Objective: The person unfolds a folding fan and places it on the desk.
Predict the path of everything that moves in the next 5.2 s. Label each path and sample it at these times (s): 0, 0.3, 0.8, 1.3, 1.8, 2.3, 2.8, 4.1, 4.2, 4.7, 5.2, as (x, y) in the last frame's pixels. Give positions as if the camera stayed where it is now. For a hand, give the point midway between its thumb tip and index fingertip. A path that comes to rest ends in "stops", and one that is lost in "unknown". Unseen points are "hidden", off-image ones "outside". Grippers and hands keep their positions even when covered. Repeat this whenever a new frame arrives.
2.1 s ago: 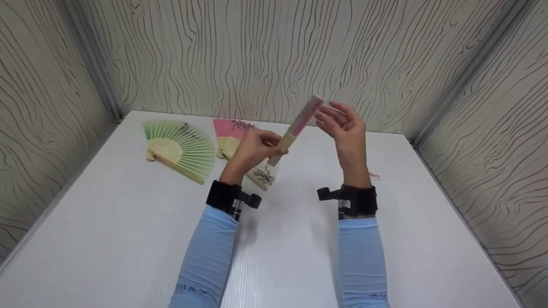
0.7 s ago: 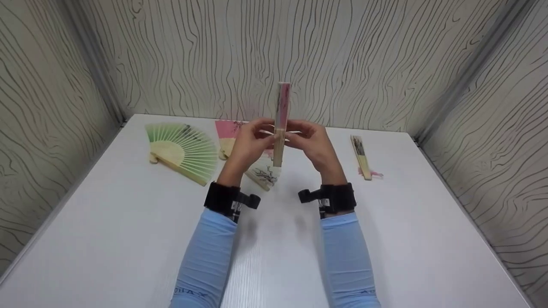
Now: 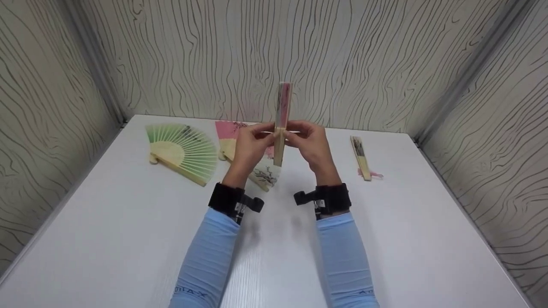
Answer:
pale pink and white folding fan: (282, 124) (282, 124) (281, 124) (281, 120) (281, 118) (281, 115) (279, 111) (271, 95) (272, 99) (271, 95) (273, 94)
left hand: (285, 136) (285, 136) (283, 137) (279, 136) (275, 136) (272, 135) (269, 135) (252, 131) stops
right hand: (289, 136) (289, 136) (290, 137) (291, 137) (296, 137) (301, 134) (305, 134) (311, 131) (311, 131) (312, 131) (317, 128)

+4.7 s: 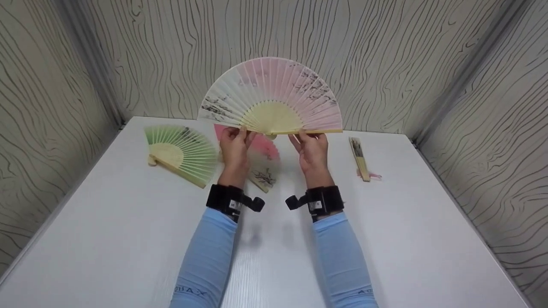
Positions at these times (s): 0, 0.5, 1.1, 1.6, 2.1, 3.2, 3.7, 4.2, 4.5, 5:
pale pink and white folding fan: (271, 97) (273, 95) (272, 93) (306, 101) (317, 144) (317, 158) (317, 159) (317, 160) (313, 159) (312, 153)
left hand: (251, 133) (251, 133) (248, 124) (276, 109) (291, 142) (292, 154) (299, 161) (299, 159) (296, 153) (343, 146)
right hand: (311, 132) (317, 129) (336, 134) (344, 162) (345, 199) (340, 206) (340, 205) (342, 206) (351, 188) (392, 140)

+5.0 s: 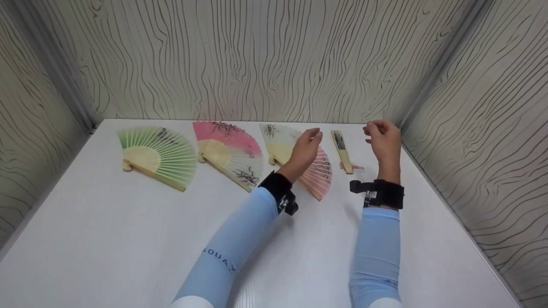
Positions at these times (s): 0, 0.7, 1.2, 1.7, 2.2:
white folding fan with birds, blossoms and tassel: (342, 152) (342, 151) (341, 152) (344, 152) (334, 136)
left hand: (326, 140) (350, 159) (348, 158) (357, 168) (342, 156)
right hand: (373, 132) (356, 153) (352, 161) (354, 167) (349, 152)

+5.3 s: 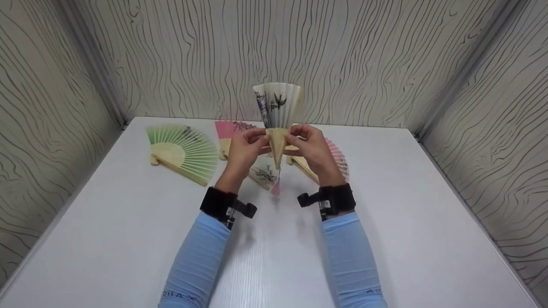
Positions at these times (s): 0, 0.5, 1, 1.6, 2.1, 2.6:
white folding fan with birds, blossoms and tassel: (277, 120) (279, 117) (278, 108) (270, 94) (273, 94) (311, 95)
left hand: (276, 142) (272, 141) (264, 136) (250, 131) (249, 134) (280, 121)
right hand: (293, 143) (298, 140) (306, 134) (308, 132) (313, 131) (348, 134)

